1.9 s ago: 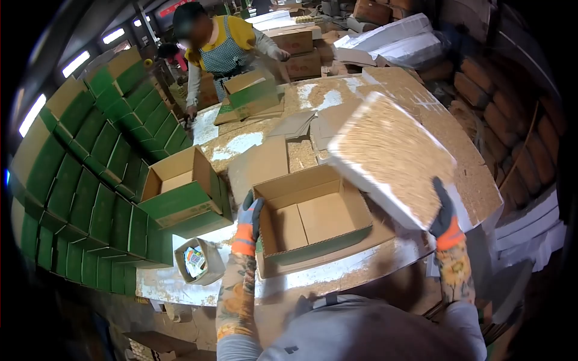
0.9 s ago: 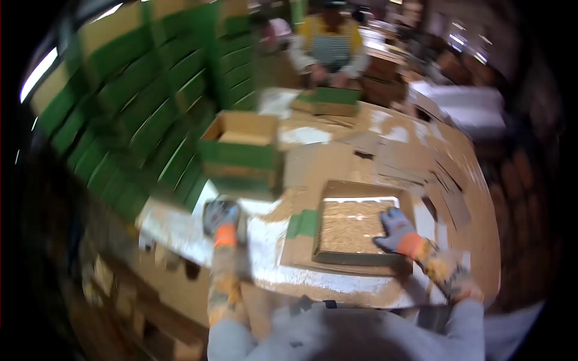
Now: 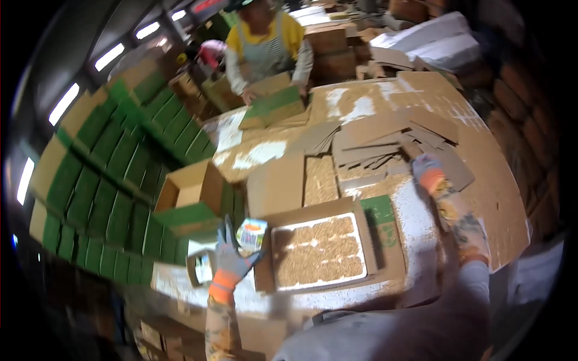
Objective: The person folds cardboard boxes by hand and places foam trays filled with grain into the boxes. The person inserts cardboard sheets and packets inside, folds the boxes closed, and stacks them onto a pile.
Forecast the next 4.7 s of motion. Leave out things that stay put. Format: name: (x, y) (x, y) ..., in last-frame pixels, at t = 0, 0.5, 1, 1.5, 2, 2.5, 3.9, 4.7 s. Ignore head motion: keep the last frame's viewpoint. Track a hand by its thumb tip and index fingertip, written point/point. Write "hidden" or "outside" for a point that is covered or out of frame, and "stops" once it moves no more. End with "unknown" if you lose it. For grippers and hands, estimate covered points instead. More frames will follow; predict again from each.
green and brown cardboard box: (314, 245) (314, 245) (314, 245) (315, 249) (265, 204) (182, 198) stops
small colorful packet: (251, 235) (306, 283) hidden hidden hidden hidden hidden hidden
brown cardboard sheet: (417, 155) (273, 255) (307, 266) (306, 261) (218, 226) (169, 199) stops
green and brown cardboard box: (384, 242) (384, 242) (384, 242) (384, 242) (384, 242) (384, 242) (310, 249) (296, 266)
left hand: (264, 252)/(240, 220) (245, 268)/(237, 240) (304, 290)/(310, 263) (286, 262)/(278, 244) (195, 229)/(204, 217) (158, 239)/(166, 228) (246, 248)/(242, 212) (264, 258)/(232, 226)
right hand: (415, 168)/(418, 162) (343, 229)/(321, 230) (354, 251)/(343, 248) (361, 249)/(357, 229) (309, 208)/(299, 204) (191, 193)/(209, 181) (346, 308)/(341, 283) (318, 295)/(315, 257)

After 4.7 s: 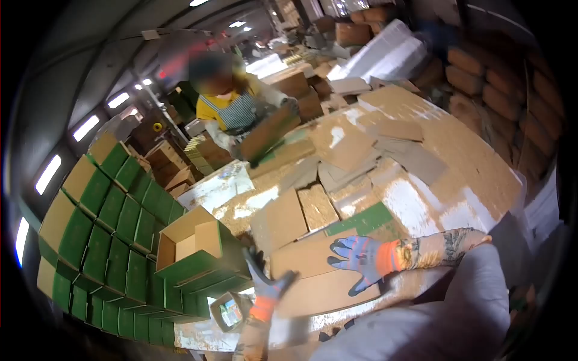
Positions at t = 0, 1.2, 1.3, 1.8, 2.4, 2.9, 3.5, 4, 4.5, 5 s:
green and brown cardboard box: (321, 275) (324, 248) (324, 250) (320, 249) (323, 281) (326, 256) (331, 250) (331, 250) (331, 250) (333, 255)
white foam tray of grain: hidden (424, 221) (428, 235) (426, 178) (322, 248) (310, 263) (328, 255) (328, 255) hidden hidden
brown cardboard sheet: hidden hidden hidden hidden hidden hidden (289, 180) (293, 173) (334, 254) (325, 255)
left hand: (291, 273)/(257, 253) (280, 252)/(282, 252) (278, 255)/(280, 255) (279, 240)/(277, 235) (270, 244)/(272, 239) (272, 239)/(275, 239) (231, 312)/(226, 308) (240, 273)/(233, 261) (325, 253)/(320, 236) (309, 261)/(314, 262)
right hand: (349, 284)/(335, 255) (435, 221)/(442, 218) (439, 220)/(447, 213) (437, 162)/(430, 156) (316, 230)/(303, 220) (321, 251)/(317, 237) (291, 203)/(293, 193) (297, 195)/(295, 187) (324, 274)/(319, 269) (355, 257)/(369, 237)

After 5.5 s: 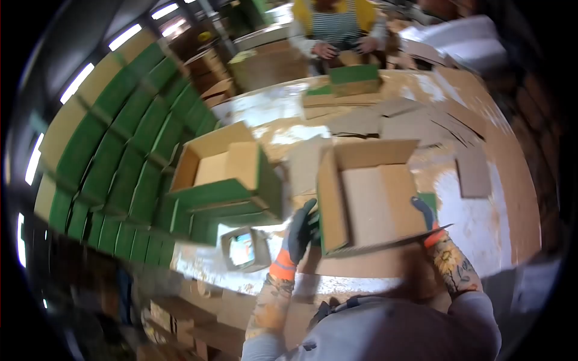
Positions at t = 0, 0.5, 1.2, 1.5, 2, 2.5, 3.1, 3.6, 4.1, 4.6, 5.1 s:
green and brown cardboard box: (375, 199) (199, 157) (207, 154) stops
brown cardboard sheet: (368, 206) (195, 158) hidden hidden hidden hidden hidden hidden hidden hidden hidden
green and brown cardboard box: (370, 262) (370, 262) (380, 230) (397, 217) (364, 203) (356, 211) (356, 210) (362, 221) (376, 219) (365, 222) (364, 249)
white foam tray of grain: hidden hidden hidden (520, 238) (520, 238) (520, 238) (520, 238) (520, 238) (518, 245) (503, 256) (397, 201)
left hand: (302, 220)/(304, 204) (177, 206)/(184, 196) (361, 283)/(366, 248) (328, 262)/(331, 233) (325, 216)/(325, 173) (329, 216)/(316, 183) (317, 213)/(309, 199) (328, 221)/(327, 200) (361, 208)/(361, 184) (326, 224)/(323, 201) (318, 217)/(315, 206)
right hand: (412, 199)/(402, 195) (247, 154)/(245, 141) (372, 273)/(369, 259) (387, 237)/(396, 222) (428, 270)/(434, 256) (398, 236)/(396, 214) (417, 233)/(428, 201) (437, 250)/(443, 221) (503, 256)/(508, 250) (509, 270)/(510, 264) (437, 237)/(438, 205)

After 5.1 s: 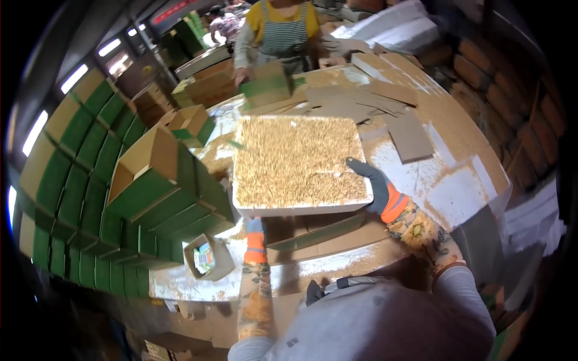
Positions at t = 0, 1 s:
green and brown cardboard box: (312, 230) (302, 198)
white foam tray of grain: (301, 164) (296, 199)
left hand: (259, 208)/(255, 200) (204, 257)/(199, 253)
right hand: (356, 189)/(351, 162) (323, 197)/(335, 172)

